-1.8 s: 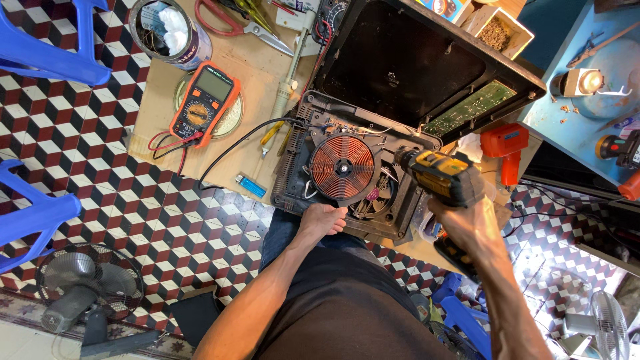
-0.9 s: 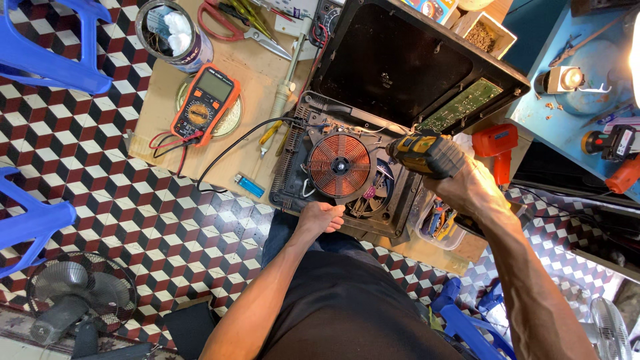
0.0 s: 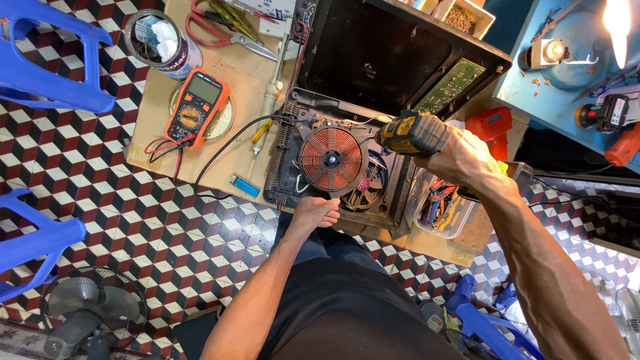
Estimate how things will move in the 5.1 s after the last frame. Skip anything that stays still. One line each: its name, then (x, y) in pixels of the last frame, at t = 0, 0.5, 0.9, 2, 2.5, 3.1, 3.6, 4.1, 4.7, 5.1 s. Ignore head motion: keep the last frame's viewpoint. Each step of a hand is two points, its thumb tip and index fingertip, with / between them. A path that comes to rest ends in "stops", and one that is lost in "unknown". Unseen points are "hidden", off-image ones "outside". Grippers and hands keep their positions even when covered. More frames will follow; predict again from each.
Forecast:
yellow and black cordless drill: (420, 138) (416, 145) (441, 162) (445, 218) (429, 194) (405, 186) (419, 182) (426, 190) (486, 255) (490, 284)
left hand: (337, 199)/(336, 208) (343, 203)/(337, 213) (368, 168)/(368, 163) (382, 165)/(381, 160) (362, 160)/(365, 152) (363, 168)/(366, 157) (367, 168)/(366, 157) (368, 167)/(372, 148) (373, 186)/(375, 186) (383, 195)/(385, 193)
right hand: (419, 162)/(431, 144) (418, 157)/(414, 117) (437, 177)/(446, 160) (424, 225)/(437, 213) (410, 202)/(418, 194) (402, 204)/(415, 160) (398, 188)/(408, 178) (404, 197)/(415, 191) (459, 248)/(469, 244) (463, 274)/(477, 266)

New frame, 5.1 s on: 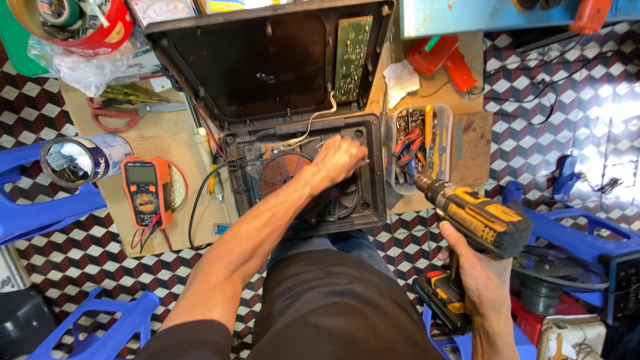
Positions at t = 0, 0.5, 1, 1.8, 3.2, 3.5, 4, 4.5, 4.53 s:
yellow and black cordless drill: (476, 224) (476, 251) (478, 260) (477, 190) (438, 157) stops
metal tweezers: (341, 161) (341, 161) (341, 161) (341, 161) (336, 166) (332, 169) (325, 180) (324, 172) (324, 170)
left hand: (357, 165)/(359, 161) (342, 178)/(343, 169) (343, 176)/(347, 171) (345, 167)/(340, 149) (297, 153)/(300, 151) (301, 153)/(296, 157) (300, 157)/(291, 159) (293, 157)/(288, 161) (293, 158)/(288, 161)
right hand: (444, 227)/(458, 210) (447, 248)/(451, 238) (446, 258)/(450, 245) (466, 183)/(455, 173) (356, 169)/(356, 171) (348, 173)/(353, 176) (337, 188)/(335, 183) (347, 177)/(336, 173) (345, 175)/(336, 171)

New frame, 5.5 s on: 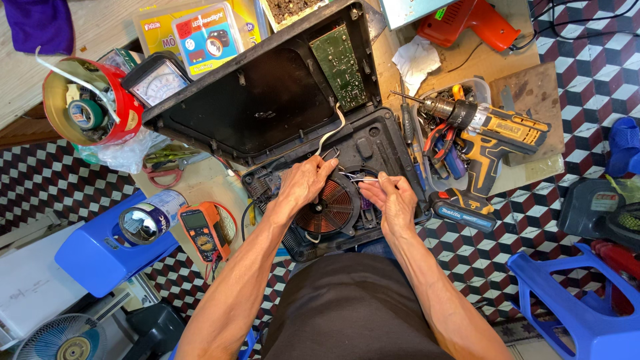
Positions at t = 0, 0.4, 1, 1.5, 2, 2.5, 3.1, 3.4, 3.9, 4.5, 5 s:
metal tweezers: (366, 179) (360, 175) (358, 172) (360, 169) (362, 170) (360, 171) (359, 172) (353, 171) (358, 172) (354, 190) (382, 180)
left hand: (335, 160)/(326, 175) (334, 160)/(327, 175) (326, 163)/(328, 171) (333, 167)/(329, 157) (334, 164)/(331, 161) (335, 167)/(331, 161) (337, 164)/(328, 164) (336, 161)/(325, 160) (334, 162)/(323, 162) (328, 184)/(318, 183) (325, 176)/(315, 175)
right hand: (382, 173)/(382, 180) (381, 168)/(379, 174) (369, 161)/(368, 166) (372, 163)/(370, 168) (374, 162)/(372, 166) (372, 163)/(369, 168) (371, 163)/(369, 169) (364, 164)/(363, 169) (374, 163)/(372, 167) (375, 183)/(369, 187) (397, 173)/(390, 178)

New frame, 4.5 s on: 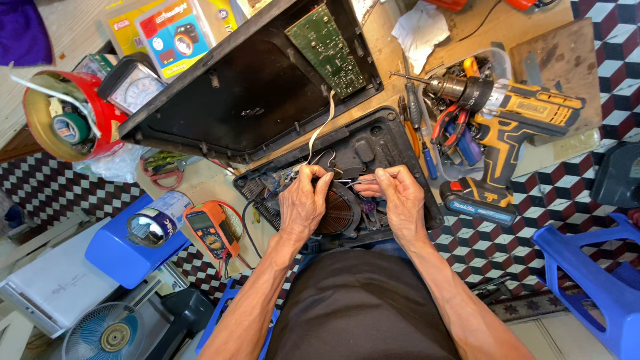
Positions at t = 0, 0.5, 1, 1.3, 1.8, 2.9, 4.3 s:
yellow and black cordless drill: (514, 118) (514, 118) (514, 118) (514, 118) (514, 118) (533, 92) (305, 240)
metal tweezers: (358, 181) (388, 169) (425, 151) (424, 166) outside hidden hidden
left hand: (329, 175)/(319, 175) (326, 166)/(315, 166) (329, 154)/(317, 152) (331, 149)/(319, 148) (333, 135)/(323, 132) (330, 139)/(327, 129) (339, 122)/(339, 110)
right hand: (381, 172)/(375, 176) (405, 159)/(398, 164) (441, 139)/(431, 145) (443, 154)/(433, 158) outside (536, 115)/(551, 114) (376, 205)/(395, 173)

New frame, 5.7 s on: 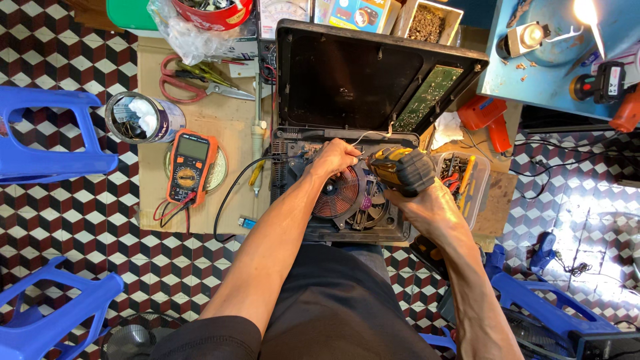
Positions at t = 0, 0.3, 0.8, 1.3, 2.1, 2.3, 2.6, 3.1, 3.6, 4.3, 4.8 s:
yellow and black cordless drill: (406, 174) (406, 176) (406, 177) (404, 177) (541, 258) (523, 233) (511, 219) (507, 214) stops
left hand: (354, 162)/(358, 153) (355, 162)/(358, 153) (355, 161)/(360, 152) (356, 161)/(359, 153) (366, 203)/(365, 190) (367, 230)/(365, 215) (382, 236)/(385, 209) (374, 233)/(368, 232) (379, 236)/(365, 216) (395, 234)/(380, 218) (395, 234)/(378, 217)
right hand: (388, 195)/(394, 179) (389, 193)/(396, 175) (391, 186)/(401, 174) (405, 185)/(401, 156) (533, 238)/(521, 234) (515, 213)/(501, 213) (482, 221)/(478, 231) (479, 221)/(478, 235) (481, 222)/(480, 234) stops

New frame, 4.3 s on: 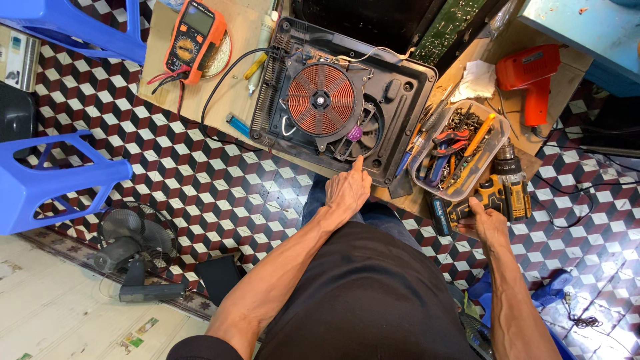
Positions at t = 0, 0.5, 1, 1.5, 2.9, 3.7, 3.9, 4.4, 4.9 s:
left hand: (366, 174)/(358, 156) (364, 171)/(355, 153) (371, 170)/(346, 156) (384, 163)/(373, 146) (358, 151)/(356, 127) (362, 164)/(353, 136) (367, 162)/(358, 153) (364, 158)/(368, 143) (355, 157)/(360, 144)

